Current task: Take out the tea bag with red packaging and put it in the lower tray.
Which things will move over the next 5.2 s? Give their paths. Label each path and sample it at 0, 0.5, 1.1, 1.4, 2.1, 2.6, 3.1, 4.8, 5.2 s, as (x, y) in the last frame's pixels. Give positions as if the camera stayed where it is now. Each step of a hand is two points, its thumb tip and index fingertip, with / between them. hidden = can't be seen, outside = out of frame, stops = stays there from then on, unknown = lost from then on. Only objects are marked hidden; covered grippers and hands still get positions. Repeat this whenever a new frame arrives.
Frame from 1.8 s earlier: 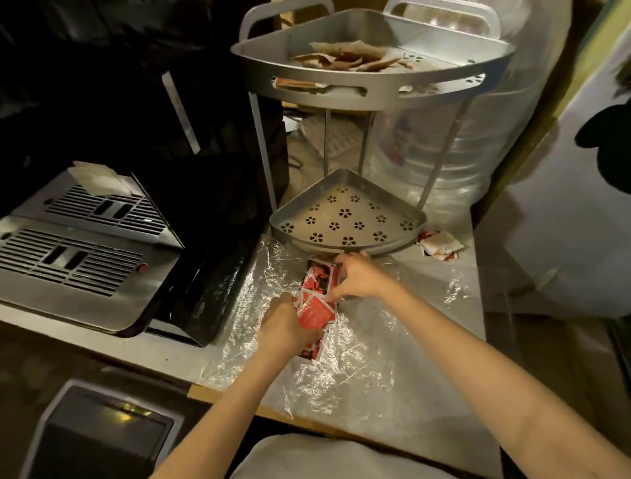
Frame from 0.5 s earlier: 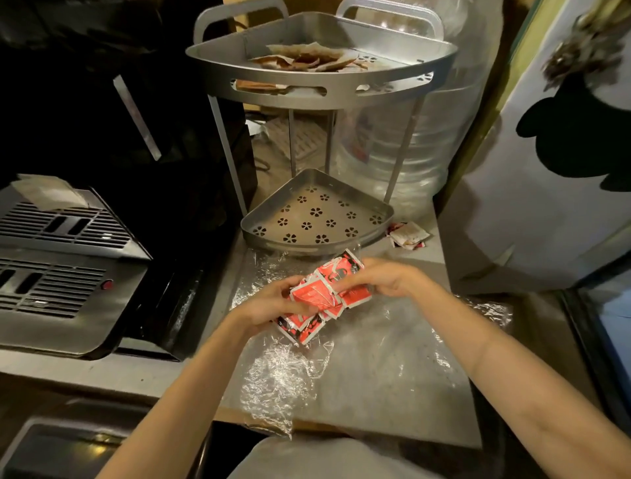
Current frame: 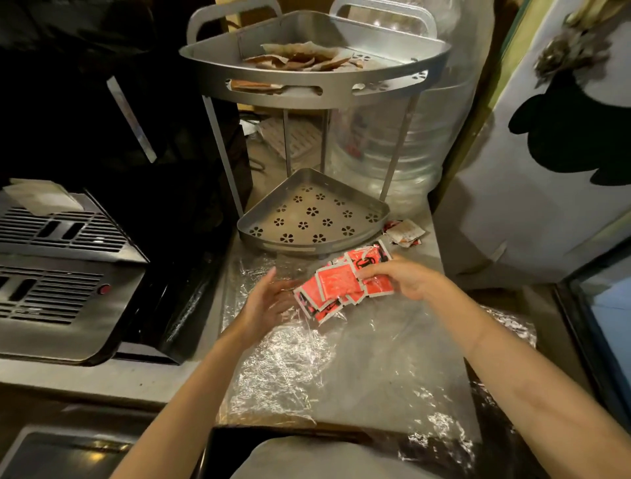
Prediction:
bunch of red-packaged tea bags: (343, 282) (370, 223) (384, 203) (403, 138) (403, 83) (399, 118) (349, 162) (328, 191) (327, 165)
clear plastic bag: (394, 356) (349, 318) (359, 308) (361, 258) (316, 202) (334, 193) (331, 206) (314, 201) (317, 175)
left hand: (278, 267)/(300, 284) (297, 220)/(314, 230) (351, 207)/(344, 213) (353, 159)/(348, 150) (317, 126)/(323, 84) (346, 146)/(344, 109) (308, 175)/(297, 168) (279, 184)/(279, 179) (269, 162)/(266, 156)
right hand: (355, 279)/(353, 271) (377, 231)/(379, 231) (385, 212)/(380, 199) (398, 177)/(398, 148) (384, 153)/(380, 94) (400, 153)/(404, 115) (356, 190)/(358, 164) (357, 203)/(355, 197) (364, 168)/(365, 158)

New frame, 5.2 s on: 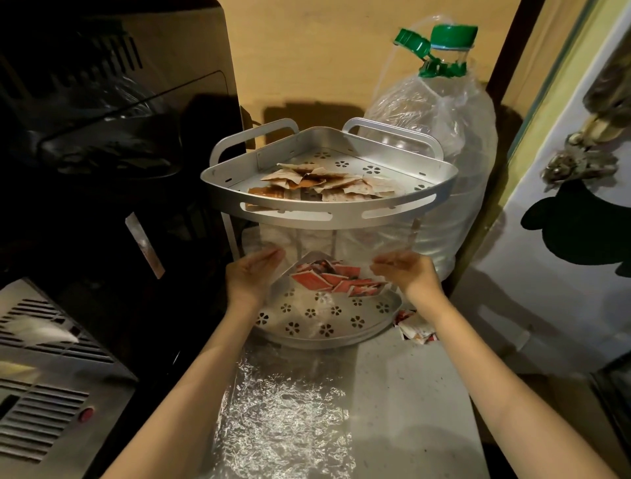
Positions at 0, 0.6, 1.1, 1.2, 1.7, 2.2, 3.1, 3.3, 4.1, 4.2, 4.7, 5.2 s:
bunch of red-packaged tea bags: (335, 278) (340, 289) (330, 294) (329, 294) (337, 278) (335, 281) (327, 303) stops
clear plastic bag: (325, 272) (323, 285) (323, 291) (323, 292) (327, 265) (329, 259) (345, 289) (338, 332) (341, 435) (335, 441) (294, 473) (277, 454)
left hand: (279, 257)/(276, 250) (276, 289)/(274, 283) (279, 273)/(278, 269) (277, 271)/(277, 267) (271, 252)/(269, 246) (270, 248)/(269, 243) (264, 284)/(259, 260) (262, 273)/(262, 257) (236, 389)/(262, 369) (233, 417)/(257, 392) (268, 464)/(277, 436) (269, 438)/(265, 391)
right hand: (374, 267)/(375, 259) (367, 271)/(371, 265) (376, 311)/(372, 296) (374, 310)/(367, 302) (390, 266)/(385, 266) (398, 256)/(393, 254) (411, 283)/(408, 273) (423, 279)/(426, 261) (446, 328)/(419, 332) (430, 337)/(406, 356) (315, 355)/(299, 338) (269, 419)/(282, 373)

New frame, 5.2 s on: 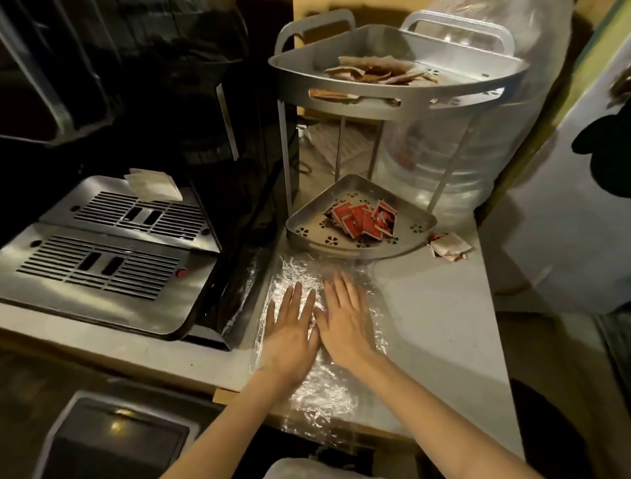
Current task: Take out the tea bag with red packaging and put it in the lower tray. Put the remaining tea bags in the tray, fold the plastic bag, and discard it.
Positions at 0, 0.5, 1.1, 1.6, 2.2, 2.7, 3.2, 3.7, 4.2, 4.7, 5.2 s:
small bunch of beige paper tea bags: (451, 245) (451, 245) (451, 245) (451, 245) (454, 245) (467, 242) (518, 102) (439, 37) (419, 77) (386, 71) (386, 71)
left hand: (319, 318)/(312, 285) (317, 314)/(311, 285) (321, 311)/(315, 283) (415, 250)/(410, 247) (453, 263)/(449, 251) (472, 237)/(473, 234) (521, 98)/(536, 75) (432, 20)/(449, 4) (437, 26)/(444, 32) (569, 142)/(597, 89) (465, 257)/(462, 230)
right hand: (320, 303)/(327, 272) (317, 303)/(327, 274) (342, 301)/(331, 281) (447, 261)/(447, 245) (458, 258)/(464, 238) (463, 248)/(471, 231) (508, 112)/(519, 89) (446, 38)/(435, 18) (457, 51)/(432, 38) (527, 139)/(534, 117) (456, 255)/(464, 229)

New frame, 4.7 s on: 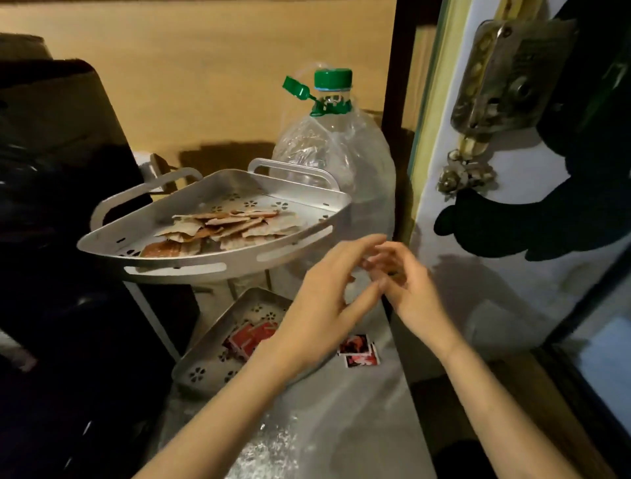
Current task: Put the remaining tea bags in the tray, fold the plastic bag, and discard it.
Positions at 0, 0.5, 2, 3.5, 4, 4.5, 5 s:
clear plastic bag: (261, 449) (261, 449) (261, 449) (261, 449) outside outside outside
pair of red-and-black tea packets: (358, 351) (365, 347) (253, 344) (225, 370) stops
left hand: (387, 281)/(392, 233) (373, 365)/(366, 332) (262, 340)/(267, 329) outside/(152, 440) outside outside outside/(205, 466)
right hand: (364, 269)/(364, 248) (368, 360)/(371, 326) (259, 342)/(253, 342) (260, 455)/(293, 401) outside/(272, 448) outside/(292, 449) outside/(286, 464)

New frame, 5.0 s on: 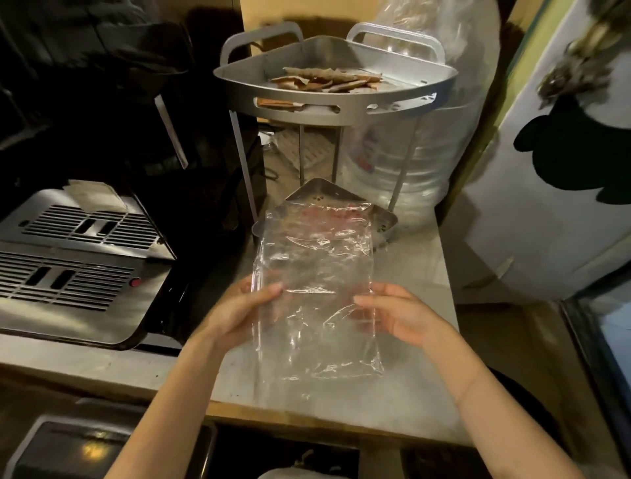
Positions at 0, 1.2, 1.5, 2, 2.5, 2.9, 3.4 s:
clear plastic bag: (317, 293) (323, 313) (367, 315) (246, 379) outside (94, 468) outside
left hand: (285, 293)/(291, 280) (315, 262)/(339, 258) (367, 297)/(364, 258) (252, 426)/(210, 369) outside outside outside
right hand: (354, 306)/(351, 294) (352, 310)/(364, 308) (349, 278)/(349, 273) (228, 366)/(222, 352) outside outside outside

